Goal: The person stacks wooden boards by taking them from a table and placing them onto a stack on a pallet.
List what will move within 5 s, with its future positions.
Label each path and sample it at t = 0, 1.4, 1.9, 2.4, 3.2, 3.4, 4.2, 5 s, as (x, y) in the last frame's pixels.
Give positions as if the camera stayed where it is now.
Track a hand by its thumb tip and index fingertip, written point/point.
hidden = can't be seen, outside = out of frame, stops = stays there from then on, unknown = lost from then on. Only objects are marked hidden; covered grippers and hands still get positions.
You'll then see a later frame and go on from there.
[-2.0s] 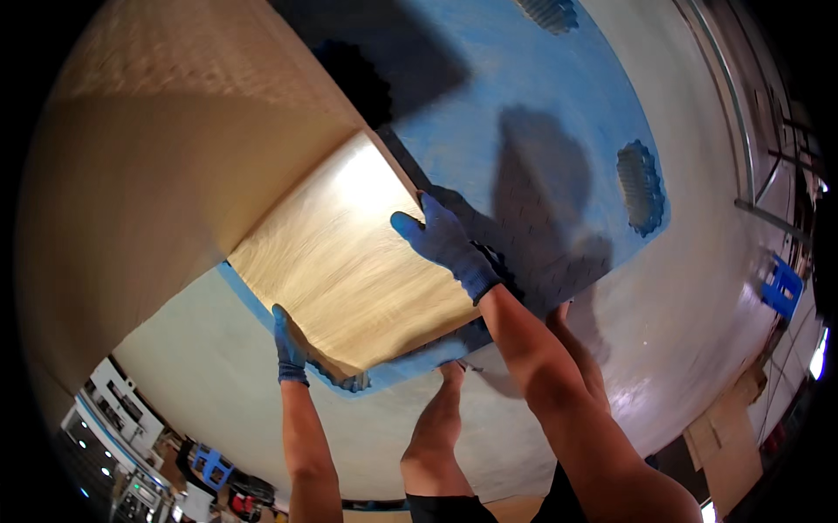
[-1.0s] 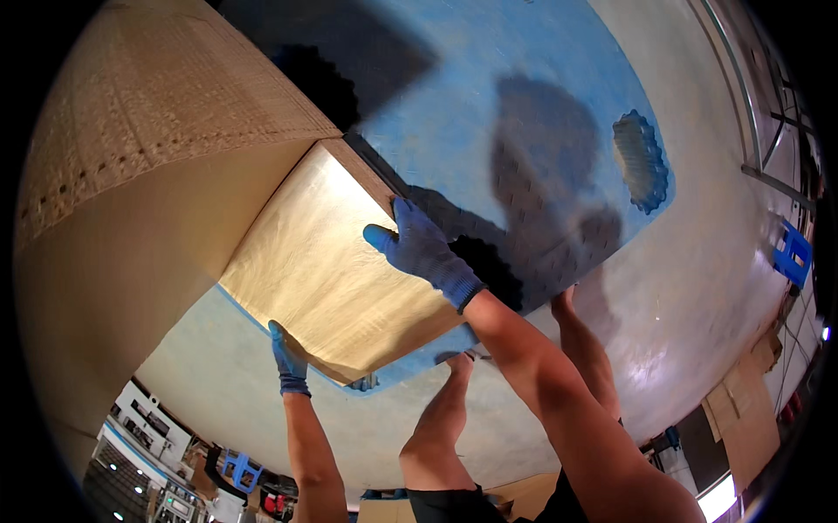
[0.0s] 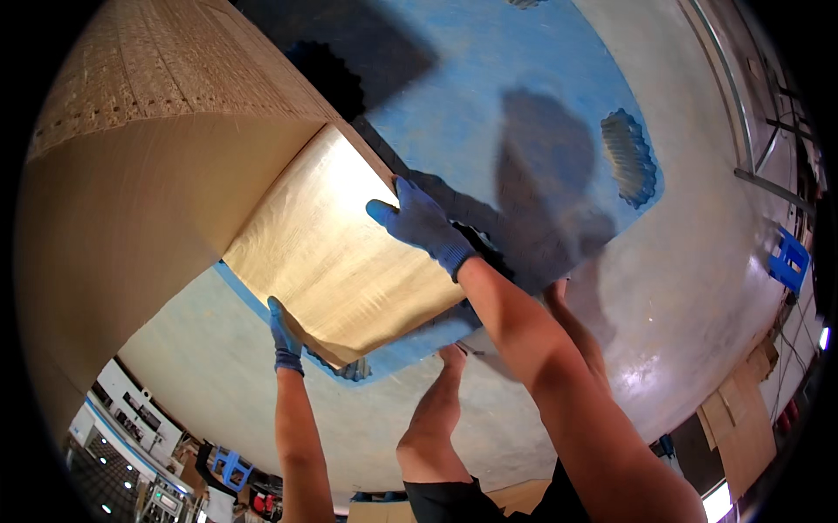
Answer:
left hand: (270, 301)/(286, 287) (312, 418)/(319, 413) (648, 400)/(641, 411) (766, 153)/(751, 163) unknown
right hand: (373, 203)/(402, 179) (693, 406)/(684, 414) (727, 368)/(723, 374) (790, 280)/(790, 283) unknown

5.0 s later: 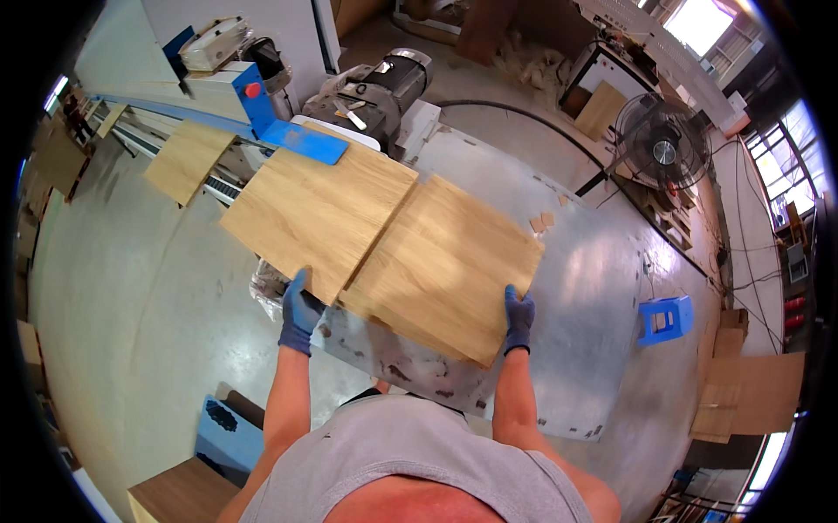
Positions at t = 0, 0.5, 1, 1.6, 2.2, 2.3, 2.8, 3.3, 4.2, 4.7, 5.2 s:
stack of light wooden boards: (448, 268) (490, 289) (450, 276) (464, 276) (446, 277) (447, 278) (450, 280) (447, 278) (450, 274) (460, 278) (452, 280)
light wooden board: (321, 216) (401, 253) (453, 278) (461, 276) hidden hidden hidden hidden hidden hidden hidden
light wooden board: (187, 160) (187, 160) (187, 160) (345, 221) (462, 284) (465, 287) (460, 287) (458, 285) (462, 279) (474, 282) hidden
light wooden board: (111, 119) (111, 119) (111, 119) (111, 119) (111, 119) (111, 119) (111, 119) (111, 119) (254, 183) (345, 211) (634, 304)
left hand: (302, 273)/(311, 263) (399, 326)/(405, 330) (309, 307)/(315, 305) (320, 275)/(325, 268) (354, 325)/(361, 332) (346, 322)/(351, 325) (326, 306)/(330, 305) (275, 284)/(284, 283) (239, 241)/(249, 241) (297, 265)/(305, 259) (418, 364)/(424, 369)

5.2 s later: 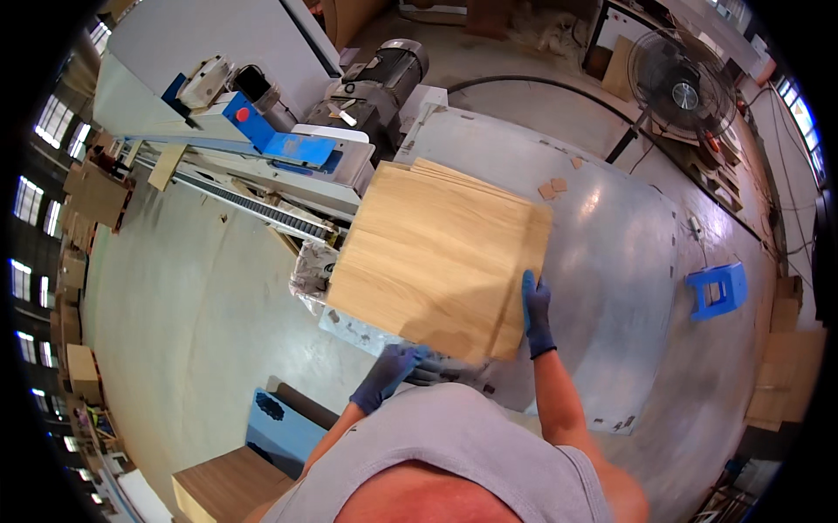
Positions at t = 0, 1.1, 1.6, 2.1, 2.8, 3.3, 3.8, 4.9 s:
stack of light wooden boards: (443, 259) (460, 265) (467, 287) (468, 348) (467, 353) (468, 369) stops
left hand: (413, 346)/(421, 351) (392, 222)/(378, 222) (397, 276)/(379, 282) (396, 380)/(386, 373) (408, 385)/(408, 377) (421, 422)/(418, 410) (418, 442)/(410, 432) (418, 437)/(402, 417)
right hand: (527, 271)/(524, 269) (545, 267)/(539, 264) (545, 261)/(540, 259) (523, 298)/(517, 287) (516, 302)/(511, 289) (513, 312)/(510, 303) (503, 318)/(497, 298) (552, 329)/(533, 298)

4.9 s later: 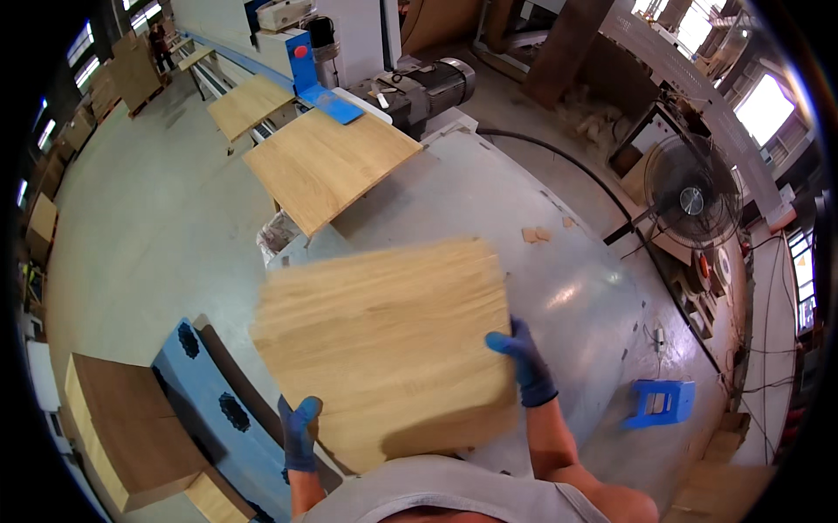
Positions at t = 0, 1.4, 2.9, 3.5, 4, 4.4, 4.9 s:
stack of light wooden boards: (386, 350) (471, 332) outside outside outside (218, 511) (223, 508)
left hand: (313, 403)/(306, 378) (402, 401)/(379, 364) outside outside outside outside outside
right hand: (492, 340)/(483, 309) (573, 319)/(577, 301) outside outside (215, 515)/(221, 512) (232, 503)/(234, 497) (260, 515)/(258, 517)

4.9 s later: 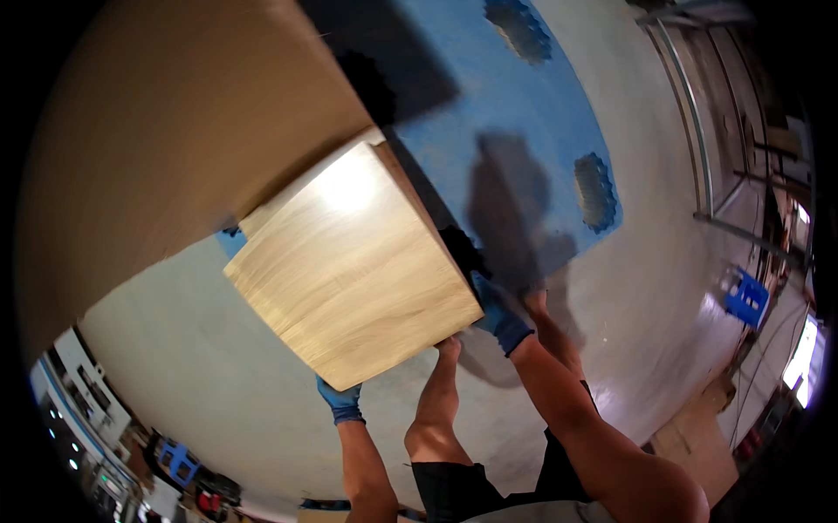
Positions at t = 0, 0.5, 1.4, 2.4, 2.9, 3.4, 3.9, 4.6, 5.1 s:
stack of light wooden boards: (351, 265) (339, 248) (346, 253) (328, 256) (333, 257) (337, 252) (345, 250) stops
left hand: (317, 365)/(330, 348) (291, 351)/(307, 335) (248, 334)/(267, 318) (236, 301)/(246, 291) (234, 308)/(258, 293) (254, 288)/(267, 284) (460, 370)/(453, 364) (568, 364)/(562, 354) (698, 170)/(685, 178)
right hand: (474, 271)/(459, 278) (452, 262)/(439, 271) (448, 268)/(440, 272) (381, 139)/(378, 133) (451, 204)/(442, 196) (418, 253)/(432, 224) (571, 323)/(573, 318) (723, 299)/(718, 306) (782, 240)/(779, 243)

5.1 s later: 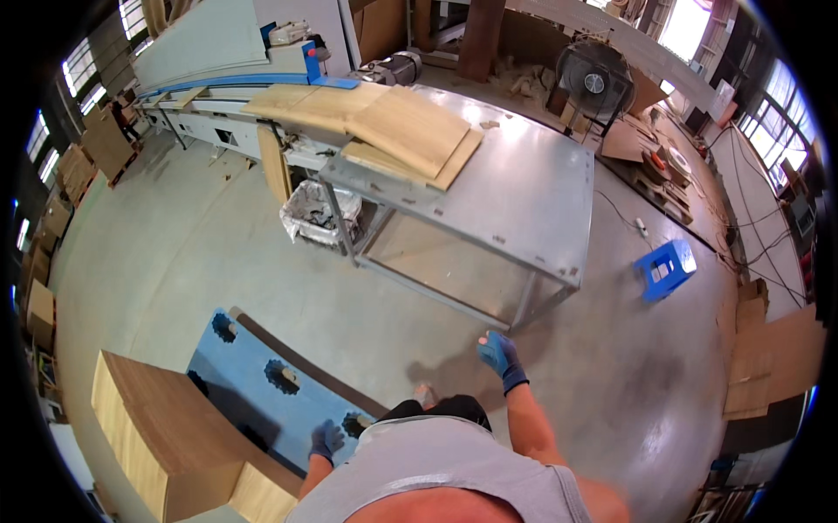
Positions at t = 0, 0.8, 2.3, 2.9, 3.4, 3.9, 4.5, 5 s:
stack of light wooden boards: (412, 135) (462, 152) (414, 130) (436, 132) (407, 125) (412, 127) (445, 144) (411, 125)
light wooden board: (279, 101) (279, 101) (342, 130) (379, 133) (424, 148) (423, 151) hidden hidden
light wooden board: (187, 95) (187, 95) (187, 95) (187, 95) (187, 95) (308, 113) (396, 136) (419, 150)
left hand: (330, 421)/(336, 424) (332, 245)/(332, 249) (325, 134)/(332, 136) (379, 160)/(378, 171) (291, 132)/(296, 137) (301, 137)/(305, 138) (368, 173)/(372, 181) (359, 158)/(354, 154)
right hand: (485, 341)/(485, 345) (503, 183)/(517, 185) (467, 166)/(473, 169) (466, 161)/(471, 168) (470, 158)/(472, 166) (467, 154)/(467, 162) (468, 155)/(468, 164) (464, 150)/(463, 156)

